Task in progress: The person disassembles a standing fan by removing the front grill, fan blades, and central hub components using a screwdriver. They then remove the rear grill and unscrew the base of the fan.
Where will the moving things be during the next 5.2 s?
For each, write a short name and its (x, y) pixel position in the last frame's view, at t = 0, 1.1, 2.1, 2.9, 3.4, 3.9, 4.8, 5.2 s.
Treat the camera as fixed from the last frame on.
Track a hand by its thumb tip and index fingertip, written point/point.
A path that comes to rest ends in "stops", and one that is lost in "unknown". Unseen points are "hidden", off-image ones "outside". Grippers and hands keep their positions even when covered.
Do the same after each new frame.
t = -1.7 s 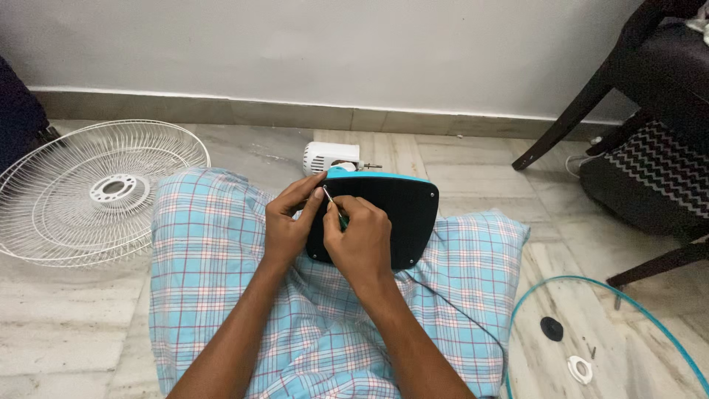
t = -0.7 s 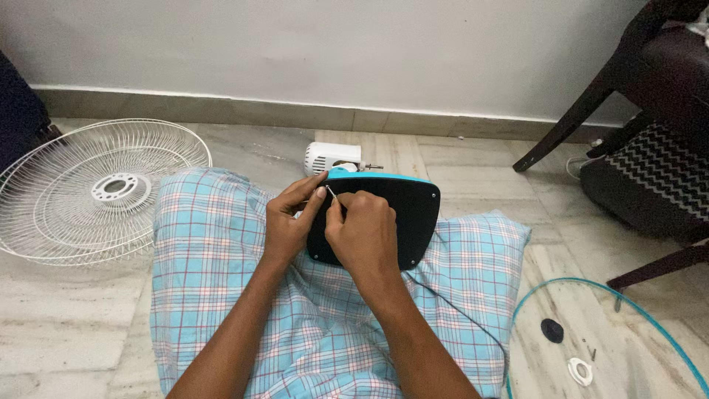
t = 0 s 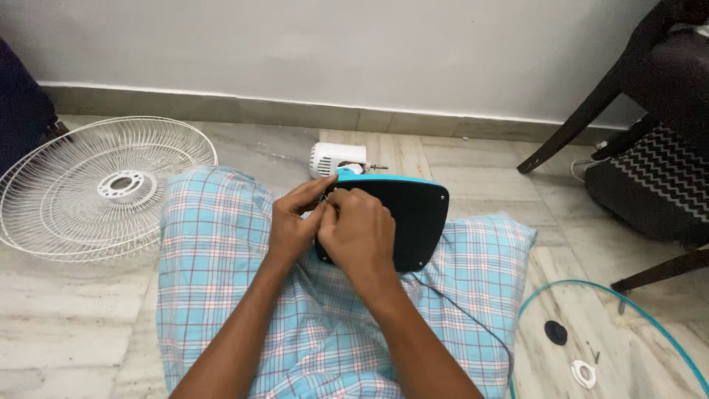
green-handled screwdriver: hidden (343, 208) (345, 222) (349, 218) (351, 223) (352, 222) (353, 220) (346, 211)
right hand: (328, 207)/(331, 204) (342, 212)/(342, 203) (336, 224)/(344, 211) (342, 217)/(355, 200) (342, 223)/(351, 221) (344, 220)/(353, 221) (348, 225)/(359, 203) (349, 211)/(352, 215)

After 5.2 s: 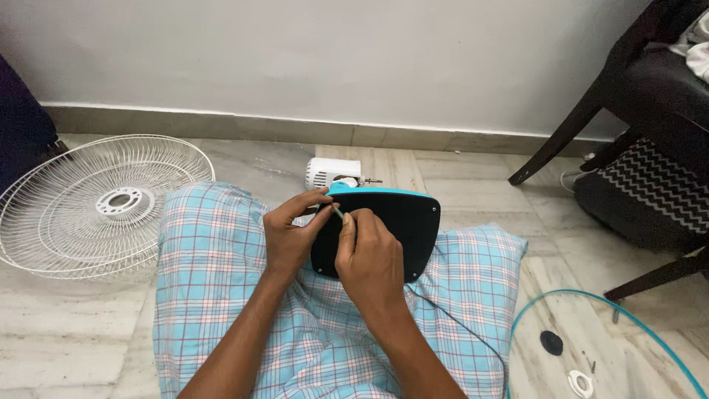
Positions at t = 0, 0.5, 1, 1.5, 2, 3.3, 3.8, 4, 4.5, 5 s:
green-handled screwdriver: (342, 218) (343, 229) (370, 217) (396, 212) (484, 218) (615, 357) (600, 351) (597, 350) (609, 356) (545, 307)
small silver screw: (335, 205) (333, 206) (346, 208) (360, 209) (441, 216) hidden hidden hidden hidden hidden
left hand: (332, 209)/(329, 196) (332, 208)/(329, 195) (334, 205)/(327, 195) (355, 212)/(354, 202) (431, 212)/(433, 205) (587, 363)/(577, 362) (577, 359)/(568, 346) (573, 361)/(563, 345) (575, 350)/(565, 331) (539, 266)/(548, 256)
right hand: (345, 218)/(348, 222) (339, 234)/(345, 229) (365, 212)/(363, 224) (366, 212)/(378, 219) (444, 217)/(468, 221) (597, 355)/(605, 362) (590, 356)/(600, 361) (589, 355)/(599, 360) (586, 354)/(603, 362) (582, 273)/(566, 273)

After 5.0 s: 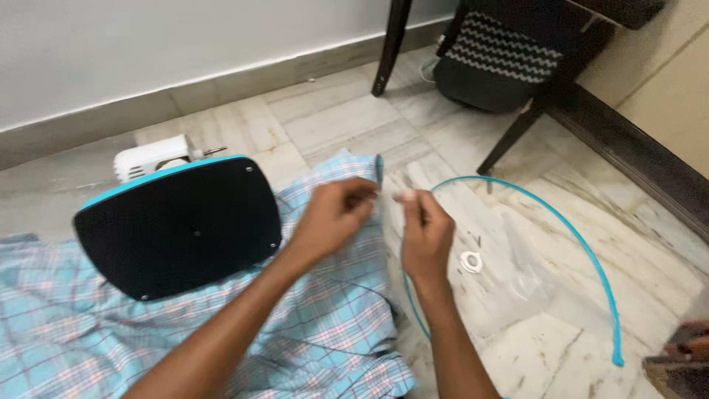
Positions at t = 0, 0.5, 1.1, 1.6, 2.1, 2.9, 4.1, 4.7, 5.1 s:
fan body with black and blue base: (183, 227) (192, 237) (204, 233) stops
green-handled screwdriver: (395, 238) (254, 216) (252, 212) (245, 203) (236, 198) (228, 205) (252, 205) (247, 205) (244, 205)
left hand: (368, 204)/(377, 188) (211, 197)/(212, 166) (223, 196)/(229, 174) (222, 197)/(226, 177) (229, 197)/(231, 182) (230, 195)/(229, 184) (230, 198)/(227, 174) (230, 199)/(229, 174) (231, 200)/(232, 177)
right hand: (408, 196)/(399, 199) (237, 210)/(240, 202) (236, 207)/(241, 204) (242, 200)/(249, 220) (237, 207)/(248, 210) (228, 211)/(231, 198) (248, 195)/(245, 195) (243, 195)/(250, 223) (244, 211)/(251, 210)

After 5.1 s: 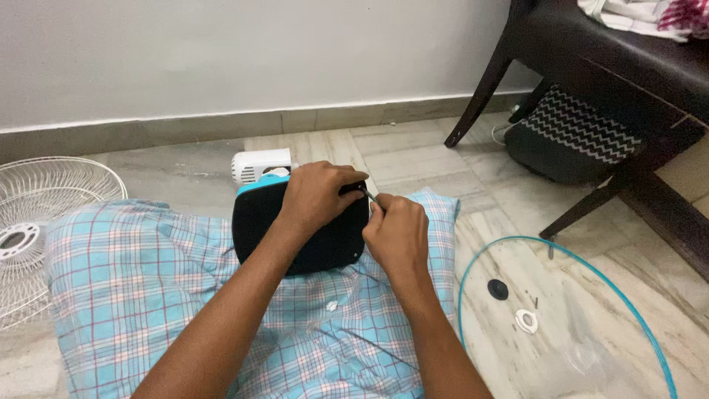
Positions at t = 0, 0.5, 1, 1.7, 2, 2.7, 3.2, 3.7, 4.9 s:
right hand: (375, 205)/(376, 207) (373, 194)/(378, 221) (368, 195)/(376, 194) (371, 196)/(379, 204) (374, 195)/(381, 193) (382, 190)/(388, 211) (376, 190)/(385, 207) (374, 195)/(376, 191) (377, 182)/(384, 210)

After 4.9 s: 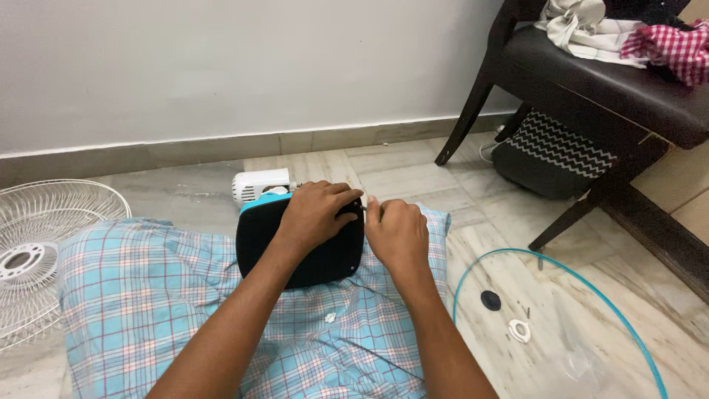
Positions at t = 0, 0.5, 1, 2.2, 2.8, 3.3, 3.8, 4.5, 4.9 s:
green-handled screwdriver: (370, 209) (378, 217) (378, 221) (372, 228) (370, 222) (373, 226) (378, 227) (377, 230) (373, 229)
right hand: (371, 200)/(379, 226) (368, 212)/(376, 209) (369, 216)/(374, 217) (365, 226)/(373, 222) (366, 216)/(370, 226) (367, 224)/(368, 215) (372, 218)/(373, 218) (368, 217)/(368, 217) (365, 221)/(369, 218)

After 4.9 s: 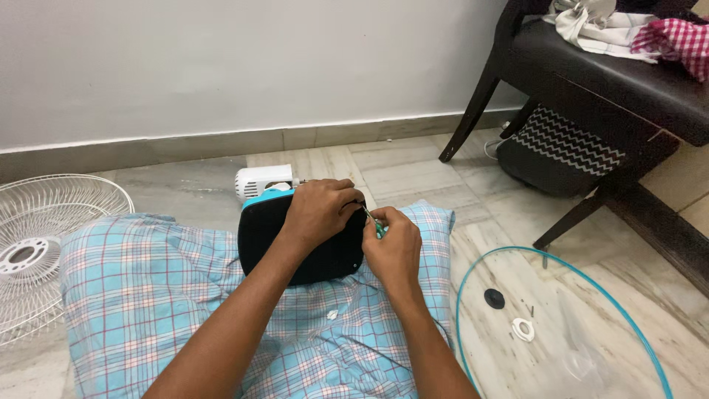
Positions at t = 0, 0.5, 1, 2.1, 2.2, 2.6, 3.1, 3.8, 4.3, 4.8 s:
fan body with black and blue base: (302, 236) (299, 232) (299, 232) (299, 232) (299, 232) (299, 232) (299, 232) (303, 236) (309, 198) (317, 164)
green-handled screwdriver: (377, 227) (371, 204) (443, 229) (520, 317) (517, 315) (520, 314) (499, 245) (354, 255) (313, 264) (307, 231)
small silver screw: (361, 204) (394, 217) (425, 230) hidden hidden hidden hidden (502, 345) stops
left hand: (359, 206)/(356, 200) (366, 210)/(362, 203) (417, 229)/(420, 224) (508, 318)/(493, 306) (506, 318)/(492, 305) (507, 321)/(492, 301) (482, 243)/(482, 217) (267, 236)/(232, 226) (261, 202)/(270, 218) (262, 160)/(270, 187)
right hand: (369, 219)/(373, 216) (375, 212)/(363, 222) (429, 230)/(424, 236) (514, 314)/(515, 311) (512, 314)/(513, 310) (514, 313)/(518, 310) (505, 238)/(486, 241) (351, 257)/(351, 266) (307, 266)/(304, 255) (294, 230)/(295, 224)

